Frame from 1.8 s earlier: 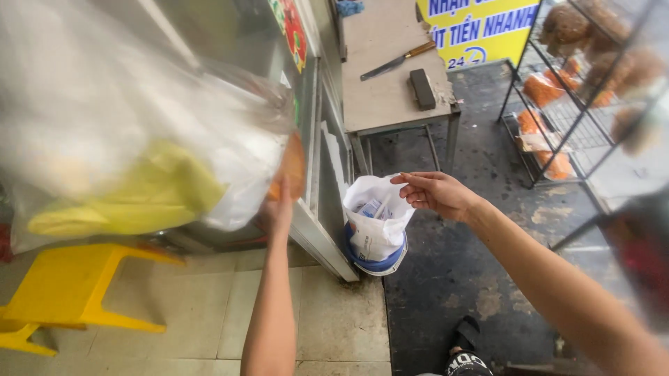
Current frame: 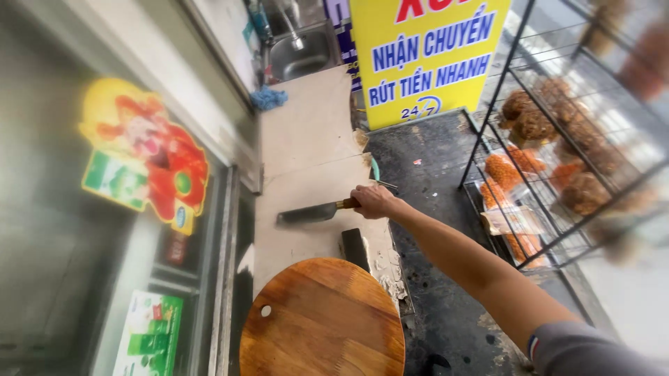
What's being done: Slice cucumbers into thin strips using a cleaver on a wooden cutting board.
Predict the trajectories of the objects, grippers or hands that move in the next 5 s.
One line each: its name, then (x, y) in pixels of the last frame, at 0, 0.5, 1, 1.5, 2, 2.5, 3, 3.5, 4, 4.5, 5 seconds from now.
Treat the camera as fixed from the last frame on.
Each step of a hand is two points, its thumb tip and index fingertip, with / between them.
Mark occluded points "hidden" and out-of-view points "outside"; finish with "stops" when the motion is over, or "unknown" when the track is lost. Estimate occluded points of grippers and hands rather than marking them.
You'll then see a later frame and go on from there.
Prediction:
cleaver with wooden handle: (319, 212) (635, 266) hidden hidden hidden hidden hidden hidden hidden hidden hidden
right hand: (362, 209)/(360, 200) (578, 321)/(588, 301) outside outside outside outside unknown

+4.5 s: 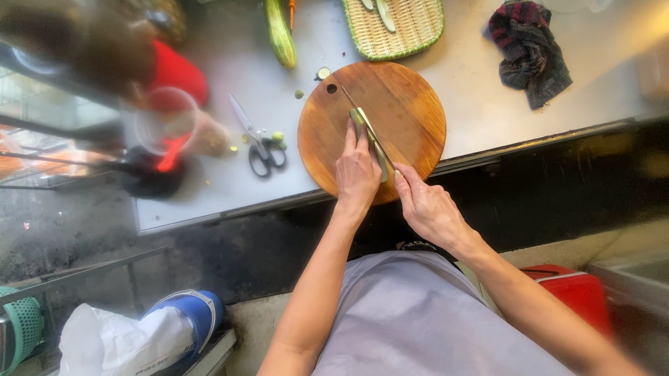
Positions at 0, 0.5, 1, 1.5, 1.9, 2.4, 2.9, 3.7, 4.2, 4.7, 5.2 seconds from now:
cleaver with wooden handle: (370, 131) (376, 139) (377, 134) (379, 142) (371, 130) (380, 144) (370, 131) (379, 130) (371, 143) (371, 138) (395, 152)
cucumber half, split lengthwise: (369, 143) (368, 143) (370, 144) (373, 145) (372, 144) (372, 145) (371, 144) (368, 142) (367, 148) (367, 147) (384, 147)
left hand: (371, 147)/(359, 119) (369, 153)/(361, 122) (371, 149)/(362, 124) (369, 152)/(363, 124) (369, 152)/(362, 123) (369, 152)/(362, 123) (368, 151)/(359, 124) (365, 151)/(359, 130) (365, 157)/(359, 129) (366, 160)/(358, 131) (384, 157)/(378, 131)
right hand: (400, 179)/(399, 163) (404, 191)/(403, 173) (405, 181)/(403, 167) (403, 187)/(401, 172) (403, 181)/(400, 167) (405, 188)/(401, 174) (400, 179)/(397, 164) (406, 178)/(404, 163) (402, 192)/(399, 176) (400, 180)/(397, 166) (338, 170)/(336, 152)

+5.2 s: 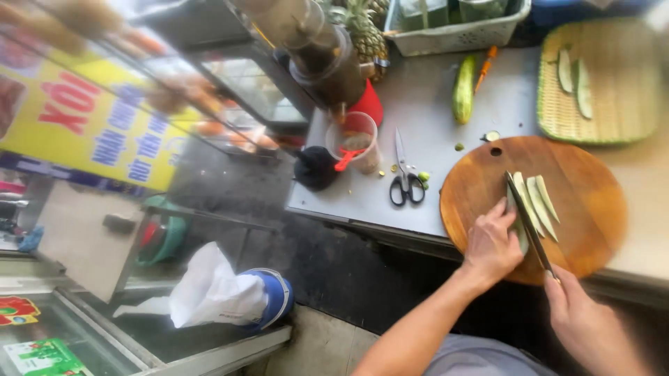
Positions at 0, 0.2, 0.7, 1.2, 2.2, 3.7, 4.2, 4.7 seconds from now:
cleaver with wooden handle: (530, 228) (534, 217) (496, 201) (498, 198) (498, 205) hidden hidden (516, 165)
cucumber half, split lengthwise: (517, 219) (517, 214) (491, 206) (495, 207) (492, 207) hidden hidden (499, 180)
left hand: (511, 229)/(514, 203) (502, 224)/(506, 205) (488, 218)/(487, 190) (488, 220)/(493, 192) (485, 220)/(490, 193) (423, 200)/(419, 193) unknown
right hand: (463, 223)/(465, 206) (477, 228)/(480, 212) (518, 257)/(518, 242) (515, 251)/(515, 237) (517, 254)/(517, 244) unknown

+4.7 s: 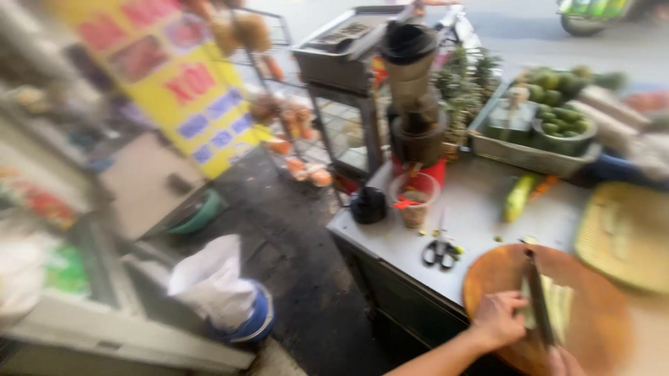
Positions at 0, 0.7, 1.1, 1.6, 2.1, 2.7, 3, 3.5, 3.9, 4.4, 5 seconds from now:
cleaver with wooden handle: (540, 303) (546, 318) (532, 319) (529, 324) (536, 328) (526, 328) (526, 317) (528, 321) (527, 329) (534, 328) (535, 335)
cucumber half, split lengthwise: (526, 303) (521, 318) (521, 321) (520, 320) (518, 324) (518, 322) (523, 322) (518, 319) (518, 318) (514, 319) hidden
whole green cucumber: (518, 197) (518, 197) (518, 197) (518, 197) (518, 197) (518, 197) (518, 197) (518, 197) (518, 197) (518, 197) (510, 208)
left hand: (521, 317)/(525, 308) (515, 330)/(520, 312) (513, 335)/(522, 315) (509, 334)/(521, 313) (510, 335)/(518, 318) (511, 338)/(519, 314) (515, 334)/(522, 320) (515, 327)/(515, 317) (514, 328)/(515, 319) (512, 327)/(509, 323) (505, 224)/(490, 220)
right hand: (550, 356)/(551, 347) (554, 375)/(556, 364) (542, 374)/(543, 365) outside/(540, 369) outside/(543, 371) outside/(537, 372) (531, 368)/(535, 358) (538, 375)/(539, 365) outside/(538, 375) outside/(542, 372) outside

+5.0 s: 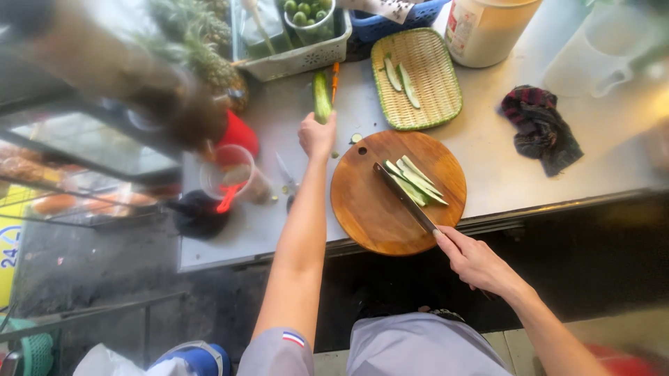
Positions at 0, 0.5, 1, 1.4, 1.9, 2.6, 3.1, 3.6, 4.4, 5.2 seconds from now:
cleaver with wooden handle: (408, 202) (423, 173) (420, 185) (415, 203) (399, 203) (443, 184) (450, 212) (459, 142) (453, 169) (435, 197)
whole green cucumber: (322, 99) (356, 160) (346, 188) (346, 188) (346, 188) (346, 188) (346, 188) (346, 188) (385, 211) (386, 207)
bunch of thin cucumber strips: (415, 182) (415, 182) (418, 181) (417, 180) (428, 181) (417, 179) (416, 166) (429, 85) (420, 91) (420, 91)
left hand: (333, 113)/(320, 117) (353, 182)/(344, 172) (412, 210)/(405, 172) (413, 183)/(411, 160) (431, 203)/(425, 184) (401, 168)/(396, 162) (431, 172)/(412, 153) (434, 100)/(423, 80) (405, 206)/(404, 186) (408, 203)/(405, 184)
right hand: (435, 236)/(434, 229) (445, 226)/(443, 207) (445, 235)/(446, 212) (443, 246)/(440, 220) (434, 245)/(430, 220) (470, 232)/(459, 217) (474, 235)/(455, 221) (477, 168)/(458, 160) (480, 222)/(474, 193) (470, 246)/(462, 228)

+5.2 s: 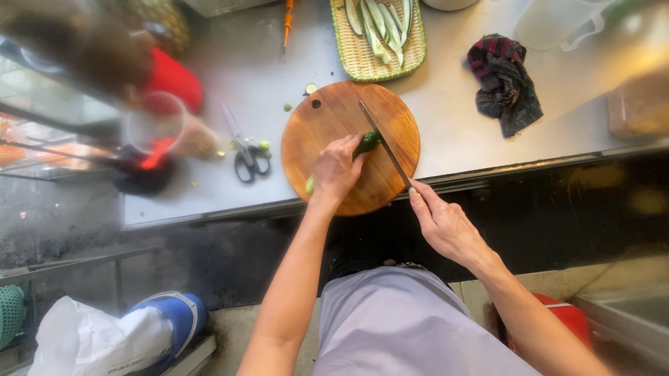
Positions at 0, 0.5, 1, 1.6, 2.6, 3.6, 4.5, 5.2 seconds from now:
cleaver with wooden handle: (387, 148) (392, 153) (388, 150) (384, 159) (353, 132) (345, 130) (350, 146) (353, 169)
whole green cucumber: (345, 160) (347, 154) (342, 156) (342, 160) (347, 139) (348, 142) (348, 142) (338, 141)
left hand: (364, 155)/(362, 135) (357, 159)/(356, 132) (325, 159)/(315, 154) (324, 163)/(318, 158) (338, 138)/(332, 121) (336, 139)/(333, 125) (334, 139)/(331, 129) (347, 140)/(335, 116)
right hand: (415, 197)/(413, 181) (417, 189)/(415, 178) (409, 203)/(410, 186) (400, 208)/(402, 193) (381, 190)/(382, 170) (375, 197)/(376, 170) (378, 203)/(380, 183) (374, 208)/(373, 193)

